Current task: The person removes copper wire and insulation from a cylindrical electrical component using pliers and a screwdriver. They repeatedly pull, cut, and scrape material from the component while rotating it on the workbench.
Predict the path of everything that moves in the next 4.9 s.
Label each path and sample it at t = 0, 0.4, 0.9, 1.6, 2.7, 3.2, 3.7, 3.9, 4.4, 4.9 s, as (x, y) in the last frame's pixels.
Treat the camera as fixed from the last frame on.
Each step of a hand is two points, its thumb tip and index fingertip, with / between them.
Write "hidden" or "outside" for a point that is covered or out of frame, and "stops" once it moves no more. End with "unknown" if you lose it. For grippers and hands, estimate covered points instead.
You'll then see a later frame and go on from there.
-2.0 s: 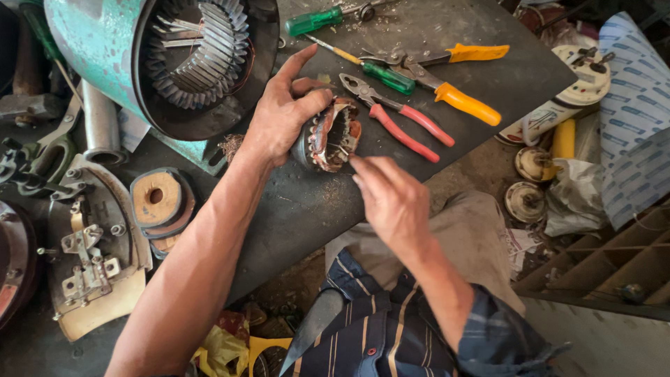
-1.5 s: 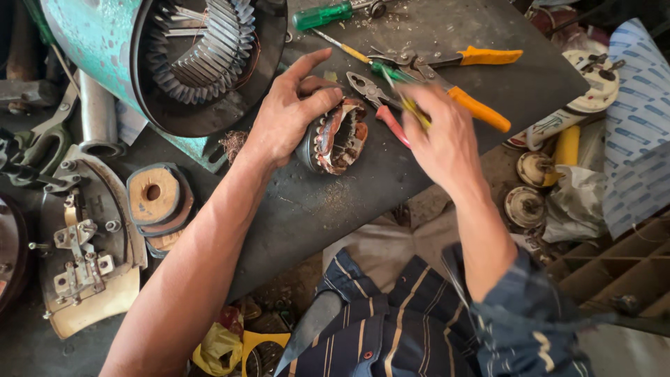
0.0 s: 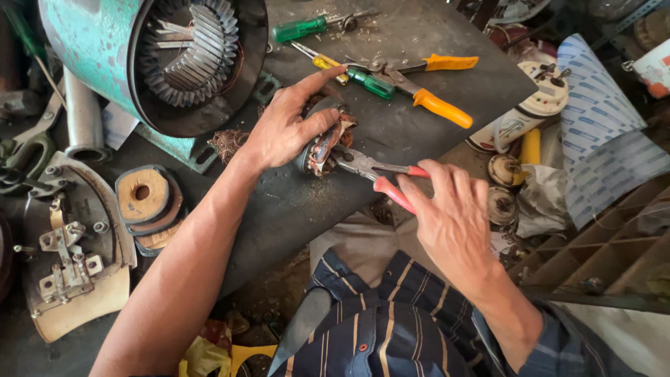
small copper-wound stator: (325, 138) (323, 139) (315, 134) (316, 142) (326, 151) (328, 152) (329, 153) (329, 151) (319, 148) (316, 148)
red-handled pliers: (387, 176) (386, 177) (369, 174) (425, 162) (399, 178) (392, 175) (393, 171) (396, 171) (373, 201) (375, 196)
left hand: (334, 117)/(341, 67) (335, 119)/(340, 69) (322, 107)/(327, 59) (322, 117)/(336, 75) (338, 126)/(341, 90) (341, 130)/(343, 89) (342, 131)/(342, 84) (347, 135)/(340, 87) (331, 131)/(337, 69) (320, 129)/(326, 72)
right hand: (416, 204)/(404, 176) (413, 206)/(405, 183) (390, 209)/(382, 204) (446, 200)/(455, 181) (446, 203)/(435, 183) (428, 209)/(418, 172) (433, 198)/(427, 170) (446, 190)/(430, 172) (409, 250)/(400, 245) (406, 231)/(393, 212)

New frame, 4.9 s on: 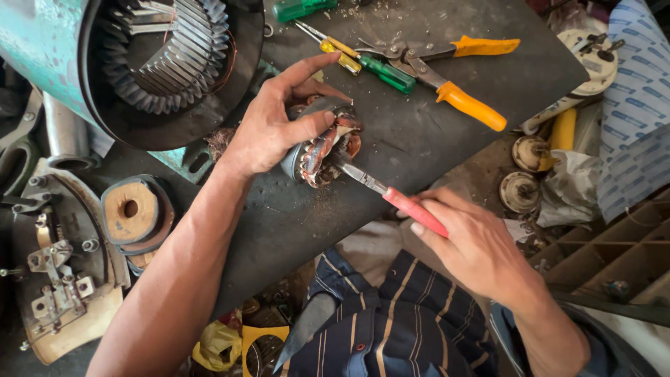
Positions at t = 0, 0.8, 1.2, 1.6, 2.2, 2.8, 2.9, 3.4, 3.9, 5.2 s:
small copper-wound stator: (323, 142) (318, 153) (318, 154) (314, 148) (320, 154) (319, 156) (319, 154) (318, 153) (315, 147) (312, 150)
red-handled pliers: (387, 194) (356, 229) (351, 226) (344, 203) (362, 247) (356, 235) (355, 234) (357, 220) (356, 206) (322, 199)
left hand: (329, 122)/(337, 54) (317, 155)/(354, 79) (320, 152)/(354, 80) (312, 130)/(339, 62) (325, 147)/(353, 77) (326, 152)/(352, 77) (325, 151)/(351, 75) (319, 147)/(346, 67) (312, 132)/(334, 56) (311, 138)/(331, 64)
right hand: (419, 231)/(406, 209) (400, 282)/(387, 266) (376, 277)/(366, 262) (376, 249)/(361, 217) (406, 302)/(372, 254) (395, 292)/(380, 275) (390, 296)/(375, 273) (391, 274)/(372, 236) (380, 242)/(375, 221) (356, 255)/(337, 209)

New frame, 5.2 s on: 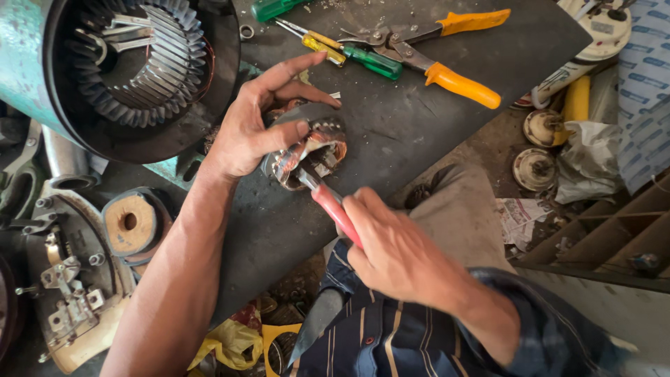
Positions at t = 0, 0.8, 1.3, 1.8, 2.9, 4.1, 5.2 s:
red-handled pliers: (323, 195) (370, 232) (364, 218) (343, 203) (345, 211) (403, 224) (368, 83)
left hand: (304, 135)/(318, 58) (308, 149)/(331, 65) (312, 137)/(325, 53) (310, 138)/(328, 55) (304, 142)/(322, 59) (322, 125)/(308, 74) (328, 131)/(305, 93)
right hand: (362, 248)/(339, 204) (426, 281)/(394, 261) (394, 274)/(370, 226) (376, 256)/(372, 234) (372, 270)/(342, 226) (454, 274)/(422, 226) (369, 129)/(362, 101)

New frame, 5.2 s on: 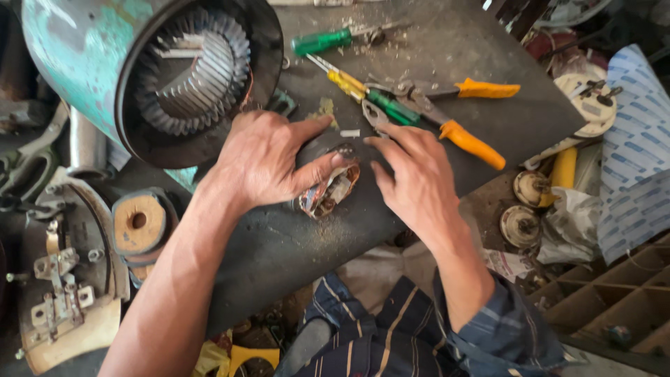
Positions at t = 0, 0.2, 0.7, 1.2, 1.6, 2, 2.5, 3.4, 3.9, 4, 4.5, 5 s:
red-handled pliers: (385, 126) (390, 131) (400, 143) stops
small yellow screwdriver: (339, 80) (339, 80) (339, 80) (339, 80) (339, 80) (329, 88) (439, 225) (346, 218) (338, 215) (337, 213) (334, 204) (339, 204)
left hand: (340, 163)/(323, 124) (331, 153)/(316, 121) (326, 142)/(322, 126) (327, 147)/(335, 119) (317, 160)/(336, 133) (315, 162)/(343, 130) (342, 172)/(355, 141) (340, 178)/(358, 148) (332, 159)/(355, 127) (333, 155)/(354, 122) (327, 139)/(347, 109) (328, 135)/(344, 100)
right hand: (376, 165)/(374, 139) (378, 134)/(371, 106) (394, 118)/(391, 92) (364, 115)/(348, 95) (361, 93)/(357, 85) (346, 105)/(339, 90) (438, 231)/(419, 205) (362, 236)/(347, 213) (353, 236)/(339, 212) (357, 238)/(341, 213) (357, 234)/(342, 205) (354, 223)/(344, 198)

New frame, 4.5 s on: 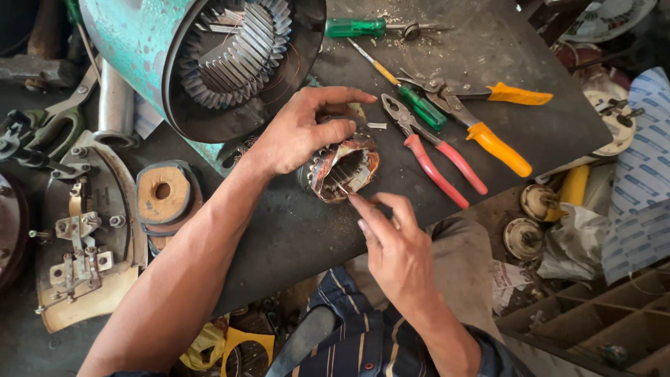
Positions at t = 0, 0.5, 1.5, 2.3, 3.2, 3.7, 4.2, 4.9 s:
small yellow screwdriver: (349, 196) (353, 196) (375, 208) (426, 188) hidden hidden hidden (437, 162)
left hand: (349, 130)/(370, 102) (349, 126)/(368, 93) (346, 114)/(361, 84) (353, 120)/(366, 94) (352, 132)/(374, 94) (366, 156)/(392, 98) (363, 169)/(389, 108) (365, 177)/(394, 112)
right hand: (367, 228)/(355, 198) (365, 217)/(358, 191) (367, 209)/(352, 184) (427, 192)/(421, 168) (348, 169)/(353, 151) (417, 160)/(417, 142) (380, 198)/(373, 151) (438, 169)/(445, 158)

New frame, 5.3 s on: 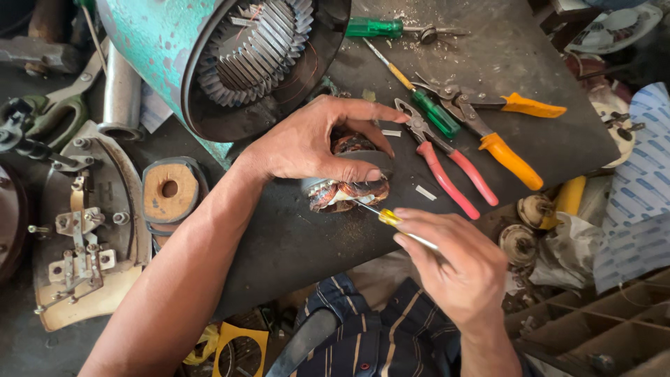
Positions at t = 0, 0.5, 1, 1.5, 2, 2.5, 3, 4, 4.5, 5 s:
small copper-wound stator: (348, 178) (349, 181) (349, 181) (348, 181) (344, 179) (333, 173) (338, 175) (347, 168) (350, 175) (356, 169)
red-handled pliers: (439, 150) (439, 150) (439, 150) (439, 150) (439, 150) (439, 150) (439, 150) (439, 150) (439, 154) (468, 224)
small yellow screwdriver: (396, 221) (387, 223) (399, 222) (393, 223) (384, 225) (372, 220) (348, 237) (426, 153) hidden hidden
left hand: (378, 181)/(407, 118) (382, 187)/(409, 123) (380, 184)/(409, 123) (378, 180)/(411, 122) (371, 175)/(405, 120) (361, 152)/(394, 114) (363, 154)/(392, 113) (366, 136)/(396, 100) (373, 164)/(408, 113) (392, 151)/(406, 118)
right hand: (401, 237)/(407, 223) (392, 243)/(396, 220) (407, 230)/(400, 213) (401, 227)/(389, 222) (402, 229)/(385, 224) (387, 224)/(370, 221) (342, 253)/(349, 220) (418, 162)/(427, 134) (445, 194)/(456, 169) (465, 300)/(457, 284)

